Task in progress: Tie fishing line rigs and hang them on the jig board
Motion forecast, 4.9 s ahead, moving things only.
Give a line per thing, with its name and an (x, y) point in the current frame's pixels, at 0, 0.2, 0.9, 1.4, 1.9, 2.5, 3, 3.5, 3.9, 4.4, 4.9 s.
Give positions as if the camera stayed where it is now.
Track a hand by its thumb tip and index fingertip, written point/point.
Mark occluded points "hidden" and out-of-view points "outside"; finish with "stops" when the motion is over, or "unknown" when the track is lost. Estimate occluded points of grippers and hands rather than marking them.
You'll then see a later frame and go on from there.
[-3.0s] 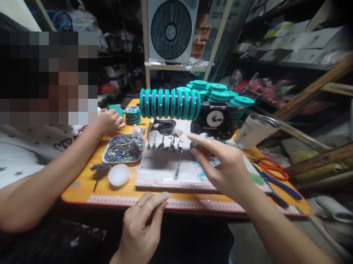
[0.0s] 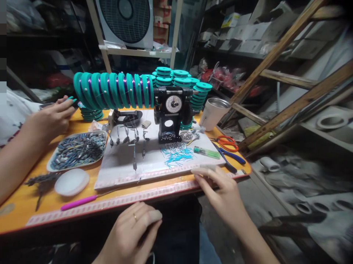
green lighter: (207, 153) (207, 153) (207, 153) (207, 153) (207, 153) (207, 153) (207, 153) (206, 184) (180, 213) (175, 214) (172, 219)
fishing line rig with sinker: (135, 166) (146, 165) (140, 159) (139, 159) (139, 158) (136, 160) (139, 162) stops
small blue sleeve tube: hidden hidden hidden hidden (185, 158) (165, 195) (161, 198) (161, 201) (166, 210) (162, 209) (161, 210)
left hand: (155, 220)/(164, 222) (155, 213)/(162, 215) (148, 200)/(151, 198) (148, 196)/(151, 196) (151, 193)/(151, 186) (159, 199)/(162, 198) (155, 199)/(154, 202) (152, 207)/(152, 208) (156, 215)/(160, 214) stops
right hand: (196, 176)/(192, 176) (186, 159)/(182, 158) (177, 157)/(175, 158) (175, 155)/(172, 157) (187, 160)/(185, 151) (178, 195)/(167, 186) (198, 172)/(195, 160) (209, 185)/(196, 178) (180, 193)/(176, 227) (175, 196)/(172, 228) (172, 198)/(167, 233)

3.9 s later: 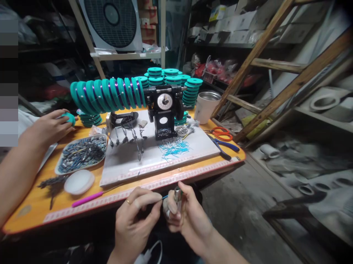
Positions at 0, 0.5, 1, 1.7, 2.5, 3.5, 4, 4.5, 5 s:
green lighter: (177, 197) (172, 198) (169, 202) (169, 191) (166, 202) (205, 139) (198, 142) stops
fishing line rig with sinker: (140, 156) (139, 157) (138, 157) (137, 158) (133, 157) (132, 158) (132, 157) (130, 156) (132, 160)
small blue sleeve tube: (165, 197) (162, 197) (160, 198) (160, 203) (156, 196) hidden hidden hidden hidden
left hand: (156, 202)/(159, 200) (155, 201)/(157, 200) (155, 202)/(157, 201) (159, 205)/(157, 195) (148, 202)/(150, 199) (149, 200)/(146, 197) (145, 194)/(138, 191) (152, 195)/(152, 185) (147, 191)/(148, 192)
right hand: (177, 181)/(175, 211) (172, 184)/(171, 212) (169, 186)/(168, 217) (160, 193)/(158, 206) (165, 185)/(164, 217) (206, 146)/(202, 138) (147, 200)/(143, 186) (136, 204)/(129, 206) (155, 186)/(156, 182)

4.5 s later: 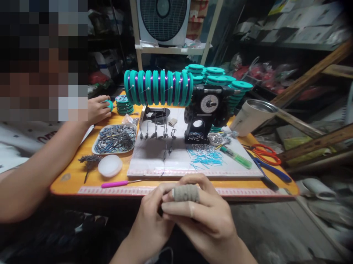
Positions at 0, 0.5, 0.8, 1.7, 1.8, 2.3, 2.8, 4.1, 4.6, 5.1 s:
fishing line rig with sinker: (164, 155) (165, 159) (162, 160) (161, 160) (159, 160) (159, 160) (161, 157) (166, 156) (167, 157) (169, 153)
left hand: (179, 204)/(181, 192) (176, 198)/(177, 200) (177, 201)/(180, 199) (173, 201)/(177, 205) (173, 201)/(177, 205) (172, 203)/(177, 207) (175, 204)/(179, 200) (173, 203)/(176, 203) (173, 205)/(177, 205) (174, 199)/(182, 195)
right hand: (169, 213)/(164, 213) (189, 197)/(190, 192) (186, 196)/(188, 182) (182, 195)/(179, 183) (181, 196)/(180, 183) (181, 196)/(179, 184) (182, 193)/(189, 179) (182, 198)/(188, 177) (179, 198)/(187, 178) (188, 194)/(192, 164)

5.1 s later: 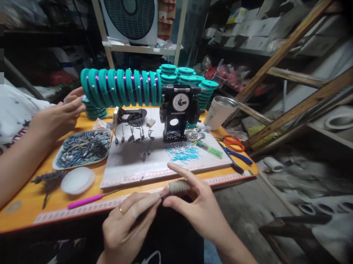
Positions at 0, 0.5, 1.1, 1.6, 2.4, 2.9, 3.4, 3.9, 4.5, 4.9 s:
fishing line rig with sinker: (145, 156) (144, 153) (142, 155) (143, 159) (142, 160) (142, 159) (140, 157) (130, 156) (136, 155) (135, 153)
small blue sleeve tube: hidden hidden hidden (160, 199) (160, 199) (163, 200) (153, 189) (145, 180) (161, 173) (171, 168)
left hand: (153, 203)/(159, 197) (149, 190)/(149, 189) (149, 193)/(148, 193) (150, 205)/(150, 209) (152, 206)/(152, 208) (153, 206)/(153, 205) (145, 198)/(147, 202) (134, 182)/(138, 182) stops
right hand: (165, 195)/(169, 163) (189, 135)/(188, 134) (193, 135)/(193, 137) (167, 193)/(164, 198) (161, 200)/(159, 205) (160, 203)/(157, 195) (169, 186)/(164, 192) (174, 173)/(167, 168) (175, 178)/(167, 162) (168, 193)/(162, 171)

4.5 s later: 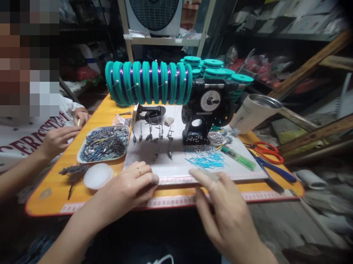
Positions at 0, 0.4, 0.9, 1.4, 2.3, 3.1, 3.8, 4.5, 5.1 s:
fishing line rig with sinker: (156, 157) (154, 155) (159, 154) (161, 154) (157, 153) (163, 156) (155, 155) (154, 157) (151, 157)
small blue sleeve tube: (181, 177) (192, 173) stops
left hand: (153, 184)/(157, 185) (154, 184)/(158, 185) (164, 182)/(168, 183) (161, 183)/(168, 184) (156, 185)/(162, 186) (160, 184)/(165, 186) (158, 188)/(162, 181) (153, 183)/(159, 184) (153, 183)/(159, 183)
right hand: (200, 190)/(192, 171) (190, 205)/(184, 179) (208, 210)/(197, 182) (207, 208)/(199, 180) (227, 197)/(218, 180) (200, 211)/(193, 189) (194, 219)/(191, 192) (204, 216)/(195, 192) (204, 215)/(195, 192)

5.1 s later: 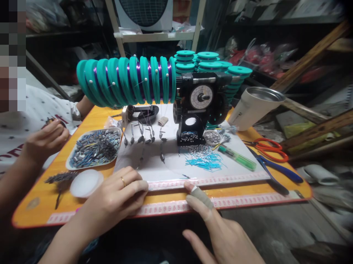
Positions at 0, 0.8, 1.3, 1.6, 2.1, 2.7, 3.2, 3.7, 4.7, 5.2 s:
fishing line rig with sinker: (141, 161) (137, 173) (138, 174) (149, 170) (149, 168) (146, 169) (144, 172) (147, 174) (150, 176) (153, 173)
left hand: (143, 189)/(149, 189) (140, 211)/(142, 218) (141, 219)/(145, 212) (147, 222)/(145, 205) (140, 217)/(137, 212) (134, 216)/(131, 213) (131, 219)/(127, 221) (134, 219)/(134, 201) (148, 220)/(149, 225) (148, 223)/(146, 233)
right hand: (196, 224)/(188, 198) (157, 217)/(150, 220) (154, 226)/(145, 230) (151, 226)/(142, 225) (152, 217)/(146, 217) (149, 210)/(134, 201) (143, 217)/(124, 210) (148, 217)/(134, 216) (153, 226)/(144, 225) (224, 214)/(224, 193)

